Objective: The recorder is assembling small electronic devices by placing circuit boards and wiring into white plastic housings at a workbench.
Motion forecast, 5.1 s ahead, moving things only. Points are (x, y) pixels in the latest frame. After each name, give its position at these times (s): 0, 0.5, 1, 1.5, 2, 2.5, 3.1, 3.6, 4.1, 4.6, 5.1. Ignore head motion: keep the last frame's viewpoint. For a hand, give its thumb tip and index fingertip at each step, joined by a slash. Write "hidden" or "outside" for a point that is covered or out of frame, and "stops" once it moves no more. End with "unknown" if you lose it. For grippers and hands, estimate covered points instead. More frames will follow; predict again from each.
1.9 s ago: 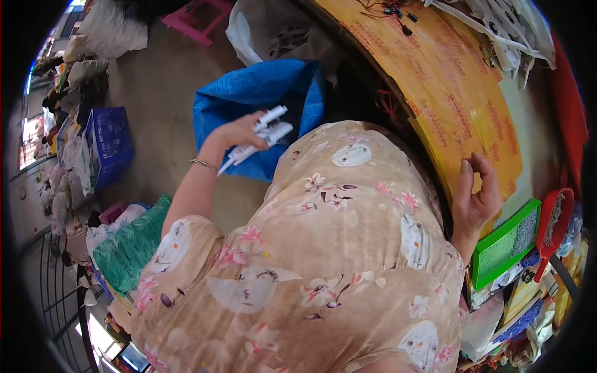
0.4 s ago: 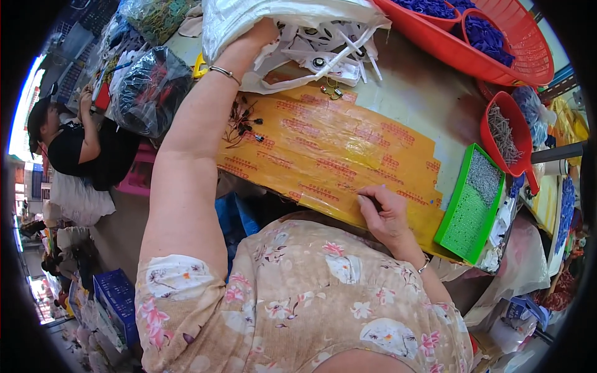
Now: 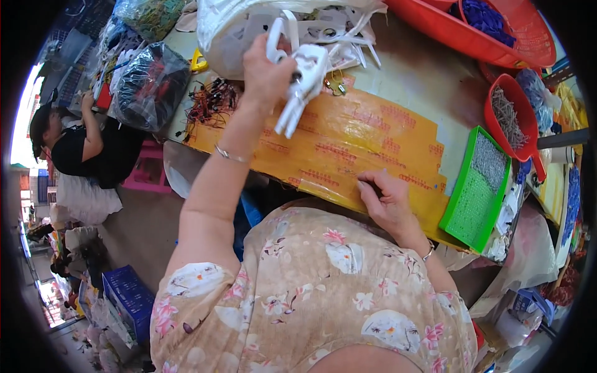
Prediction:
white plastic back shell: (306, 70) (320, 91) (345, 107) (340, 129) (306, 130) (339, 154) (353, 163) (361, 184) (363, 191) (359, 194) (371, 169)
white front frame with speaker: hidden (412, 124) (423, 145) (399, 146) (391, 137) (390, 146) (372, 141) (357, 172) (354, 186) (342, 184) (297, 173)
small green circuit board: hidden hidden (388, 116) (371, 127) (354, 138) (356, 143) (358, 108) (360, 119) (354, 142) (346, 144) (314, 135)
white plastic back shell: hidden (404, 156) (399, 192) stops
white front frame with speaker: hidden (403, 148) (400, 178) stops
white plastic back shell: hidden (339, 92) (353, 125) stops
white front frame with speaker: hidden (417, 113) (422, 140) stops
left hand: (292, 60)/(288, 45) (398, 148)/(412, 129) (331, 115)/(354, 89) (337, 134)/(341, 106) (306, 109)/(315, 97) (345, 153)/(336, 141) (360, 122)/(372, 110) (358, 129)/(372, 119) (357, 148)/(365, 142) (351, 150)/(355, 149) (311, 146)/(315, 142)
right hand: (363, 184)/(361, 178) (385, 192)/(385, 187) (400, 186)/(402, 183) (394, 152)/(400, 131) (369, 149)/(369, 147) (368, 157)/(367, 153) (402, 155)/(405, 129) (377, 145)/(367, 121) (370, 146)/(365, 139) (367, 148)/(370, 144) (376, 128)/(374, 133)

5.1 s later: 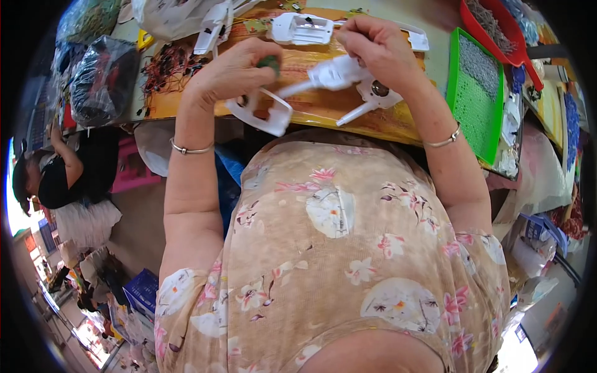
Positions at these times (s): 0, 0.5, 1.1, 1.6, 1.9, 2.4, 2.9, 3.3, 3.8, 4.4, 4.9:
white front frame with speaker: (258, 108) (260, 97) (247, 89) (247, 89) (247, 89) (247, 89) (247, 89) (247, 89) (247, 89) (249, 93) (147, 141)
white plastic back shell: (382, 100) (381, 93) (391, 106) (377, 103) (373, 103) (369, 111) (360, 102) (361, 104) (372, 112) (386, 109) (380, 111)
white front frame with speaker: (382, 89) (381, 82) (379, 78) (327, 51) (320, 46) hidden hidden hidden (335, 60) (203, 78) (151, 97)
small green circuit board: hidden hidden (360, 97) (347, 93) (349, 92) (344, 80) (334, 81) (340, 87) (287, 72) (233, 84) (127, 118)
left hand: (270, 77)/(275, 73) (279, 66)/(272, 39) (355, 98)/(354, 64) (316, 74)/(331, 57) (314, 76)/(322, 52) (342, 92)/(348, 66) (342, 88)/(347, 77) (345, 92)/(350, 84) (297, 86)/(300, 80) (239, 93)/(233, 81) (146, 122)/(139, 115)
right hand: (339, 38)/(339, 45) (406, 101)/(389, 65) (388, 90)/(382, 64) (378, 76)/(371, 70) (371, 81)/(368, 72) (359, 86)/(353, 73) (356, 86)/(357, 79) (359, 92)/(358, 83) (373, 96)/(371, 94) (392, 86)/(394, 72) (402, 85)/(402, 81)

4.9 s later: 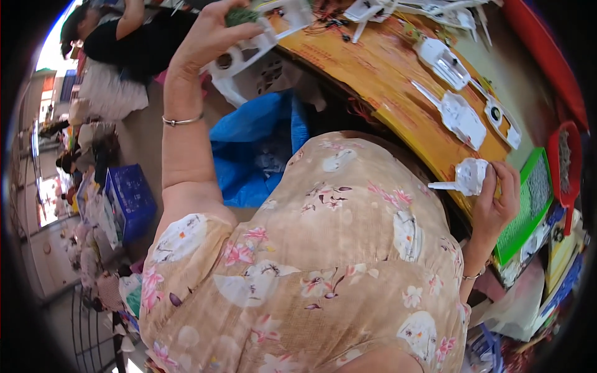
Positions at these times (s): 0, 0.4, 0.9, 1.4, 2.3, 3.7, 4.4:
white plastic back shell: (462, 119) (462, 119) (462, 119) (460, 142) (453, 148) stops
white front frame with speaker: (244, 52) (244, 89) hidden hidden hidden hidden hidden
white plastic back shell: (443, 63) (443, 63) (443, 63) (443, 63) (455, 72) (449, 121) (452, 126)
white front frame with speaker: (501, 122) (501, 122) (501, 122) (499, 118) (497, 141) (489, 120) (475, 133)
small green circuit board: (489, 86) (489, 86) (489, 86) (489, 86) (491, 100) (476, 89) (475, 93)
left hand: (260, 34)/(255, 23) (251, 67)/(243, 55) (379, 108)/(378, 94) (448, 121)/(451, 115) (482, 108)/(488, 86) (485, 91)/(480, 84) (477, 99)/(472, 97)
right hand: (493, 167)/(494, 164) (490, 161)/(492, 157) (505, 163)/(509, 159) (505, 124)/(508, 113) (500, 123)/(502, 119) (464, 136)/(468, 131) (482, 107)/(479, 102)

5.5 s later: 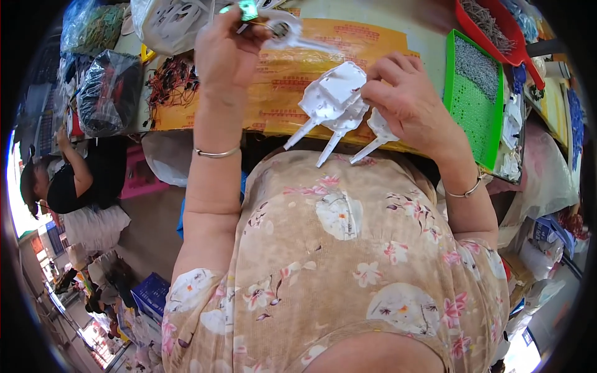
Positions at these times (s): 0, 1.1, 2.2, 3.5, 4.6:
white plastic back shell: hidden (199, 52) (327, 21) (314, 36) (330, 42)
white front frame with speaker: hidden hidden (334, 87) (323, 80) (309, 94)
small green circuit board: hidden hidden (355, 78) (292, 45) (293, 47)
left hand: (231, 13)/(243, 12) (165, 145)/(162, 149) (296, 23)/(337, 16) (299, 53)/(305, 46) (299, 52)/(313, 52)
right hand: (373, 101)/(372, 96) (381, 86)/(379, 82) (374, 50)/(372, 38) (345, 53)/(331, 32) (316, 62)/(306, 59)

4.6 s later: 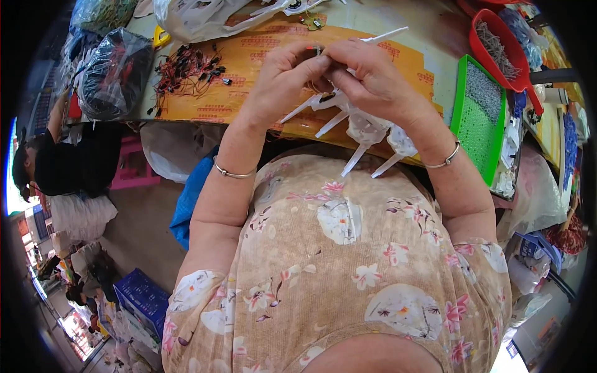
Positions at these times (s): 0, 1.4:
white plastic back shell: (354, 51) (365, 63)
white front frame with speaker: (325, 99) (174, 111)
small green circuit board: (315, 51) (153, 82)
left hand: (322, 56)/(333, 59) (149, 90)/(157, 68)
right hand: (336, 69)/(327, 65) (378, 78)/(381, 72)

